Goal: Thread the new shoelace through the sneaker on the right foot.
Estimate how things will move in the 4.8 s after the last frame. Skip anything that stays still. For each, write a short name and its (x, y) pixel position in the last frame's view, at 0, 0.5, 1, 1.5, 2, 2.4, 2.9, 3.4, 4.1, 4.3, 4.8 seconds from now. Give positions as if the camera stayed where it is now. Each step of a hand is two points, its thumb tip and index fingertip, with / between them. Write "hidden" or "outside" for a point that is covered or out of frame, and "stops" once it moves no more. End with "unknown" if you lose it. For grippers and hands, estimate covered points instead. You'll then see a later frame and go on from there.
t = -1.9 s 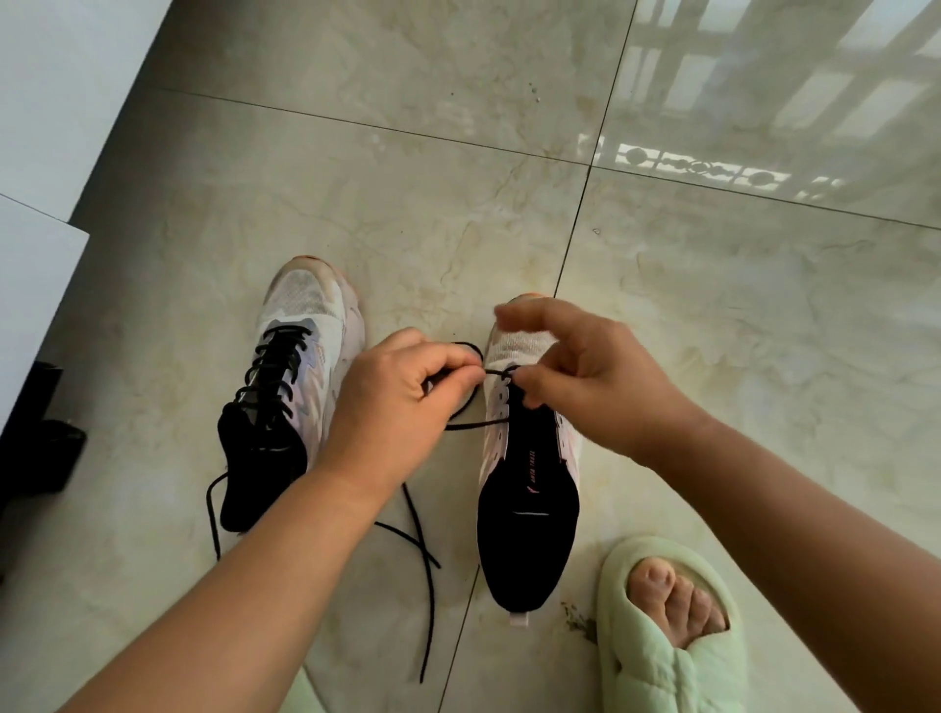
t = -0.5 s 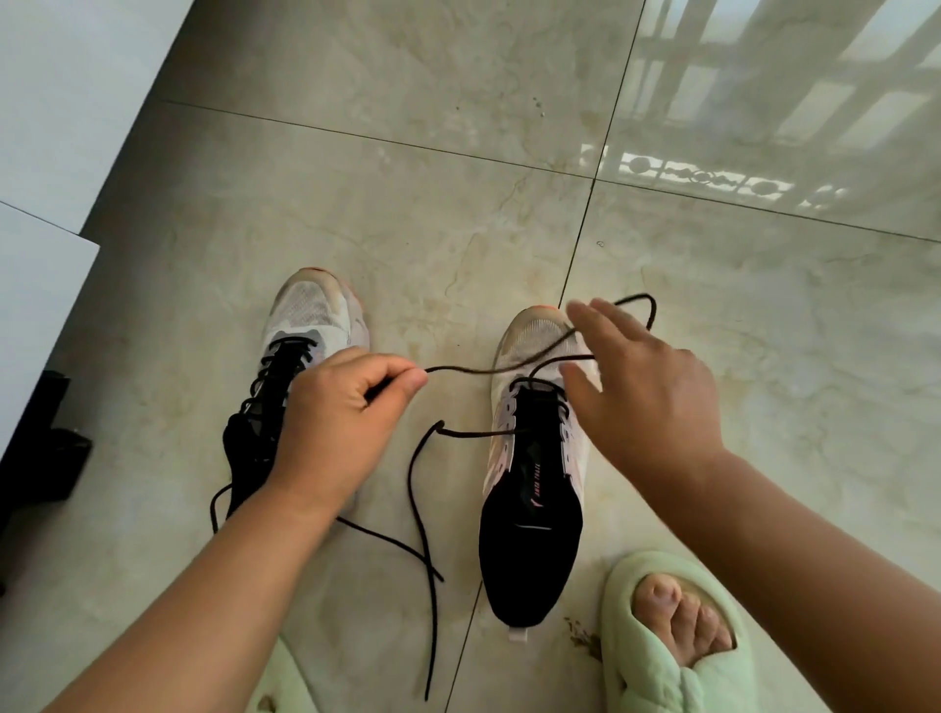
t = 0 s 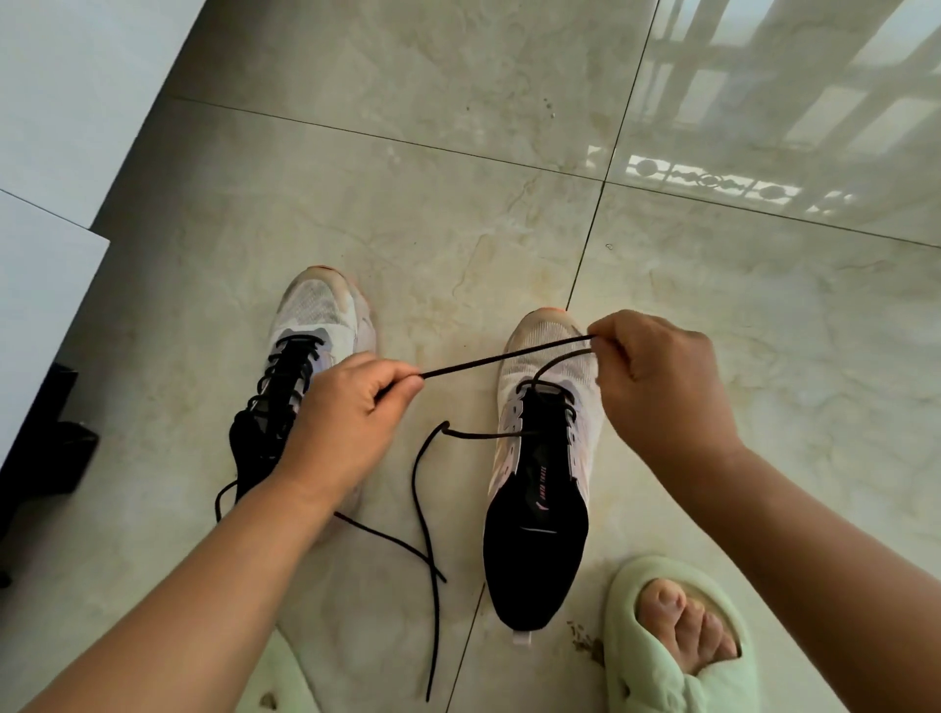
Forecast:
white and pink sneaker with black tongue: (540, 466) (540, 466) (540, 466) (535, 467) (532, 467) (530, 467) (531, 471) (522, 450) stops
black shoelace: (522, 354) (550, 339) (545, 350) (533, 359) (530, 363) (523, 365) (511, 375) (540, 402) (502, 360) (542, 405) (497, 360)
left hand: (416, 375)/(422, 373) (480, 401)/(489, 398) (513, 406)/(518, 414) (499, 383)/(508, 383) (490, 391)/(505, 394) (485, 399)/(500, 400) (522, 443)/(510, 407) (476, 415)/(467, 375) (477, 419)/(480, 407) (486, 413)/(475, 387) (479, 322)/(470, 307)
right hand: (604, 335)/(591, 341) (515, 405)/(493, 367) (520, 402)/(500, 399) (530, 414)/(525, 413) (521, 403)/(517, 412) (512, 410)/(504, 412) (516, 413)/(511, 418) (634, 429)/(638, 437) (521, 410)/(533, 417) (598, 424)/(602, 430) (514, 392)/(513, 379)

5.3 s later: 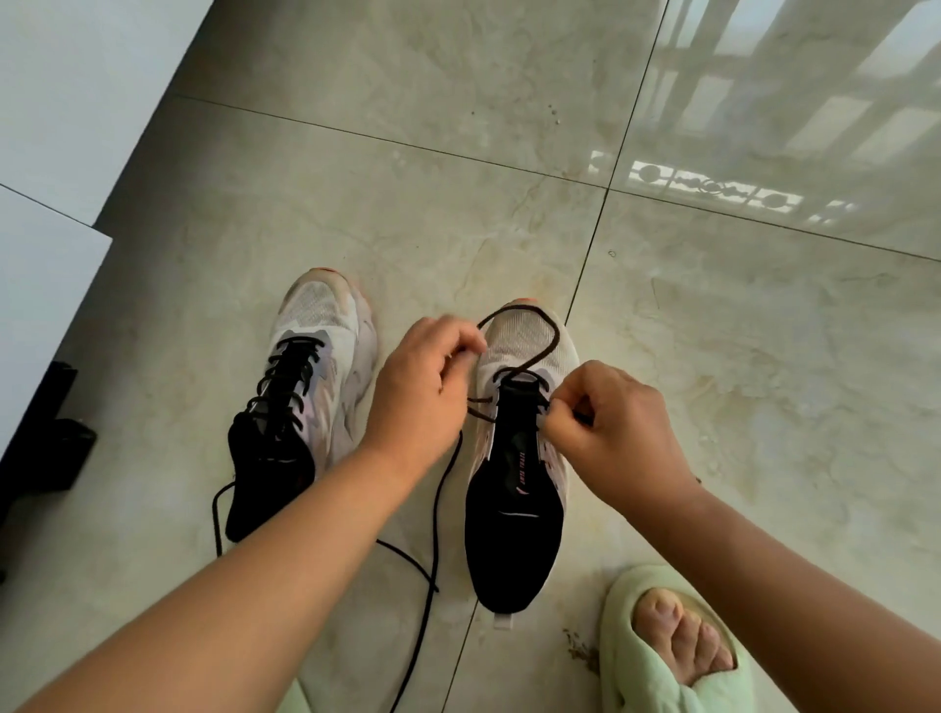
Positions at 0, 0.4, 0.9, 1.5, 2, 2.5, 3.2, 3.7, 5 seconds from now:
white and pink sneaker with black tongue: (516, 453) (534, 454) (540, 459) (522, 441) (526, 450) (538, 459) (514, 435) (507, 428) (526, 433)
black shoelace: (515, 370) (539, 398) (533, 381) (545, 398) (505, 377) (535, 384) (513, 376) (546, 373) (552, 369)
left hand: (466, 356)/(485, 346) (506, 425)/(493, 392) (515, 430)/(510, 409) (471, 419)/(478, 395) (514, 405)/(494, 428) (520, 399)/(509, 400) (477, 377)/(466, 393) (463, 363)/(453, 380) (543, 393)/(571, 310)
right hand: (555, 406)/(562, 414) (626, 436)/(642, 447) (549, 406)/(557, 402) (610, 416)/(624, 419) (514, 375)/(517, 375) (561, 415)/(569, 424) (538, 392)/(575, 410) (667, 382)/(695, 412) (552, 379)/(545, 375)

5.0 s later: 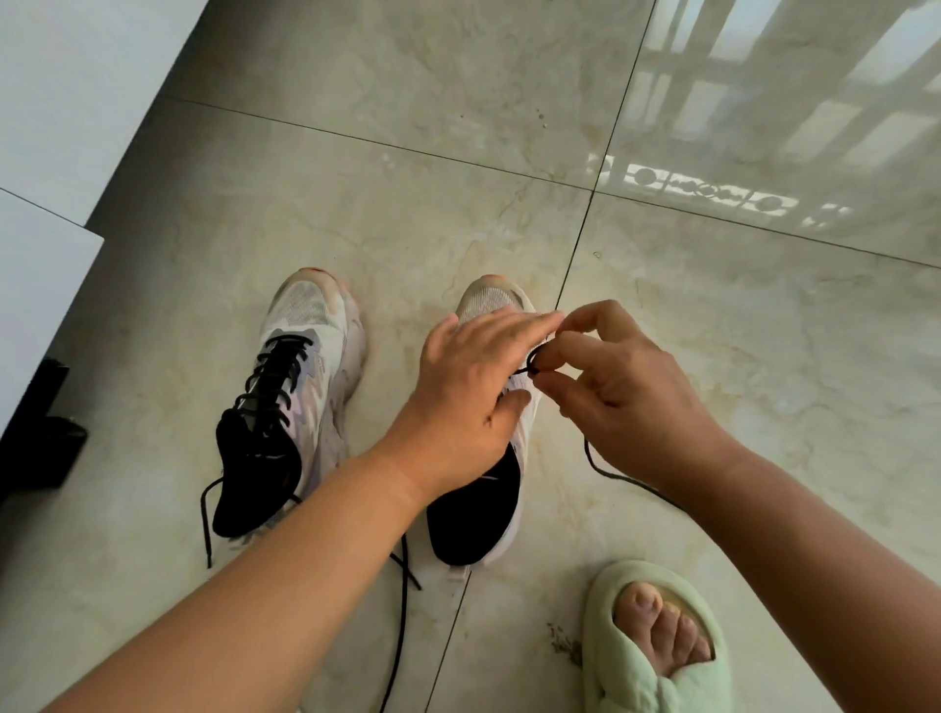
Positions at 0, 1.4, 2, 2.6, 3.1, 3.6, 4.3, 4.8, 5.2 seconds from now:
white and pink sneaker with black tongue: (507, 429) (482, 420) (490, 421) (499, 423) (504, 425) (505, 431) (507, 432) (501, 441) (497, 424)
black shoelace: (532, 366) (511, 370) (518, 377) (520, 379) (517, 380) (519, 383) (525, 371) (521, 382) (479, 393)
left hand: (524, 389)/(551, 309) (462, 379)/(468, 385) (481, 397)/(482, 388) (503, 394)/(503, 377) (507, 397)/(506, 377) (504, 405)/(500, 385) (509, 392)/(510, 377) (501, 404)/(505, 401) (376, 430)/(368, 440)
right hand: (532, 376)/(525, 372) (610, 360)/(601, 365) (543, 381)/(536, 381) (539, 375)/(531, 381) (532, 377)/(527, 383) (541, 386)/(533, 391) (523, 391)/(515, 397) (510, 408)/(530, 413) (536, 407)/(549, 422)

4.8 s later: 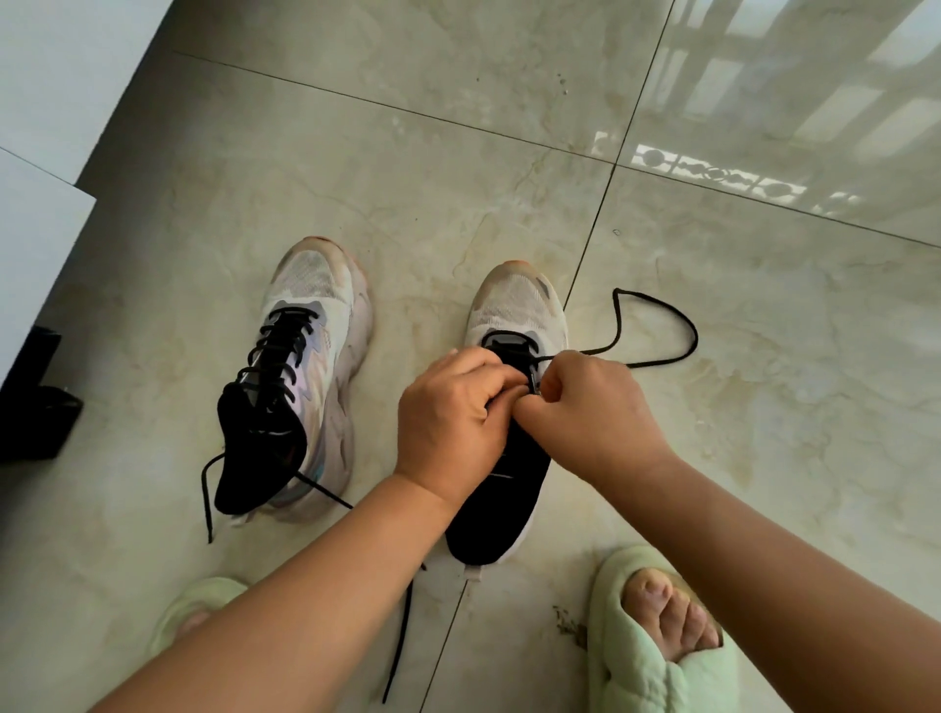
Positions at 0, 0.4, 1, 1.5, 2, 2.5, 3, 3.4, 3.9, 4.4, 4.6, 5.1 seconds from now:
white and pink sneaker with black tongue: (515, 423) (512, 406) (523, 415) (519, 418) (524, 418) (536, 420) (514, 420) stops
black shoelace: (538, 363) (493, 373) (542, 364) (528, 370) (501, 383) (539, 375) (499, 376) (476, 378) (472, 396) (473, 375) (482, 344) (434, 378)
left hand: (516, 385)/(520, 382) (384, 409)/(376, 419) (509, 379)/(509, 382) (489, 384)/(486, 359) (408, 390)/(406, 397) (530, 400)/(527, 384) (455, 376)/(453, 387) (411, 369)/(410, 383) (474, 428)/(470, 431) (469, 385)/(473, 370) (424, 363)/(431, 362) (476, 359)/(464, 381)
right hand: (525, 390)/(545, 396) (552, 389)/(566, 405) (550, 392)/(561, 409) (546, 391)/(556, 404) (555, 393)/(557, 408) (550, 391)/(555, 402) (559, 380)/(564, 398) (554, 390)/(559, 405) (538, 406)/(516, 384) (487, 374)/(493, 380) (575, 324)/(569, 334) (484, 383)/(431, 329)

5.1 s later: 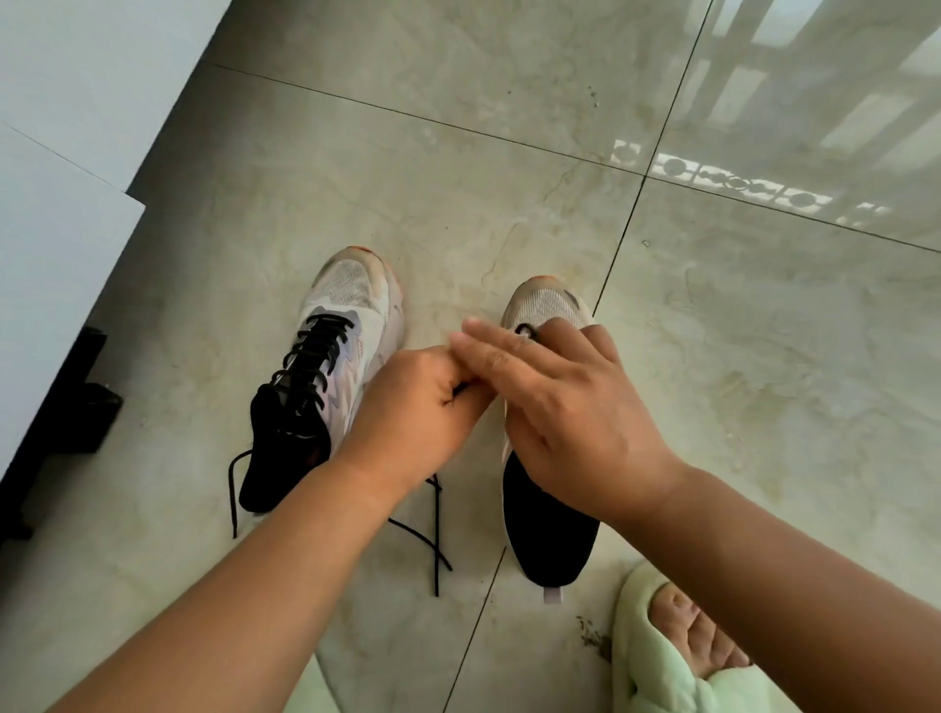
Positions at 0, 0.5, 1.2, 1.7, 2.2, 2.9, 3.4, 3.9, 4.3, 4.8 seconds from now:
white and pink sneaker with black tongue: (544, 441) (544, 441) (541, 435) (541, 435) (537, 433) (537, 433) (528, 424) (534, 422) (543, 420) (548, 423)
black shoelace: (468, 385) (521, 359) (497, 370) (502, 367) (498, 357) (504, 356) (537, 377) (545, 383) (550, 351) (549, 349)
left hand: (510, 368)/(497, 389) (418, 395)/(439, 393) (485, 403)/(502, 404) (491, 378)/(503, 379) (496, 378)/(511, 370) (509, 389)/(524, 370) (479, 416)/(473, 366) (482, 409)/(463, 369) (566, 426)/(545, 434) (543, 425)/(539, 410)
right hand: (518, 391)/(467, 338) (644, 318)/(632, 329) (525, 402)/(513, 397) (513, 395)/(504, 390) (513, 392)/(509, 392) (512, 391)/(512, 401) (613, 392)/(617, 398) (620, 379)/(631, 389) (603, 405)/(595, 403) (585, 411)/(574, 411)

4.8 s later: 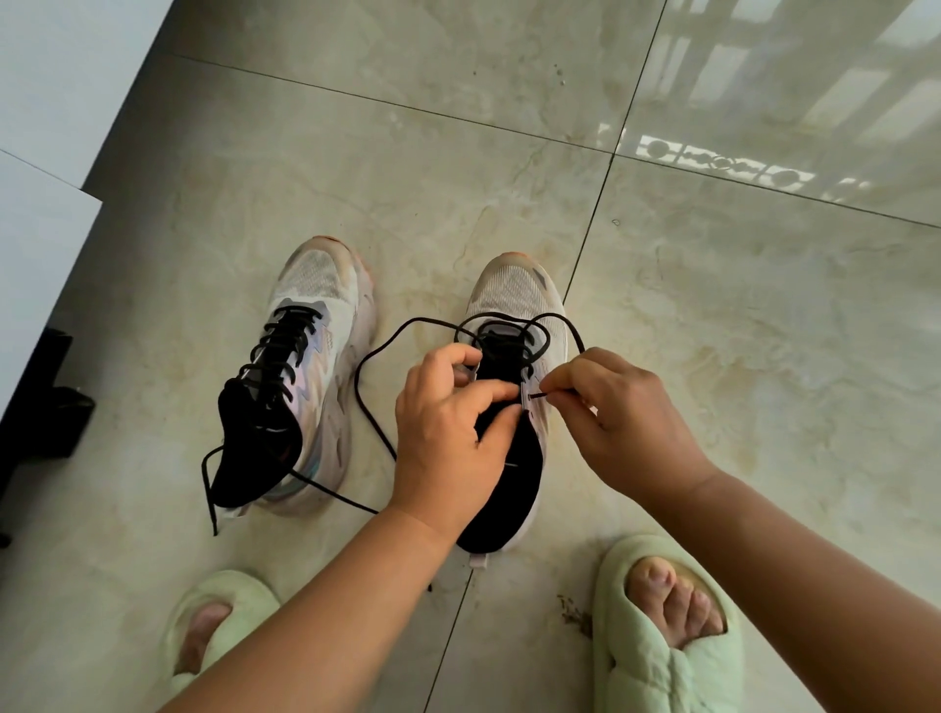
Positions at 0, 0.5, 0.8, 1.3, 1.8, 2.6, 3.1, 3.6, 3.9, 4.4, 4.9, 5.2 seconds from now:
black shoelace: (518, 331) (514, 330) (512, 328) (511, 330) (509, 323) (489, 348) (496, 344) (500, 339) (502, 334) (491, 325) (498, 332) (492, 333)
left hand: (514, 406)/(510, 392) (512, 403)/(516, 389) (511, 400)/(518, 386) (515, 400)/(515, 386) (517, 391)/(515, 393) (425, 424)/(437, 404) (477, 385)/(465, 405) (492, 412)/(514, 436) (506, 395)/(510, 421) (507, 387)/(492, 394) (500, 395)/(478, 374) (478, 391)/(470, 374)
right hand: (555, 392)/(544, 392) (550, 388)/(544, 390) (544, 399)/(539, 401) (540, 387)/(542, 393) (521, 420)/(553, 398) (534, 378)/(542, 363) (545, 352)/(560, 379) (543, 358)/(530, 341) (524, 321)/(522, 332) (554, 259)/(578, 248) (538, 365)/(544, 373) (547, 371)/(550, 359)

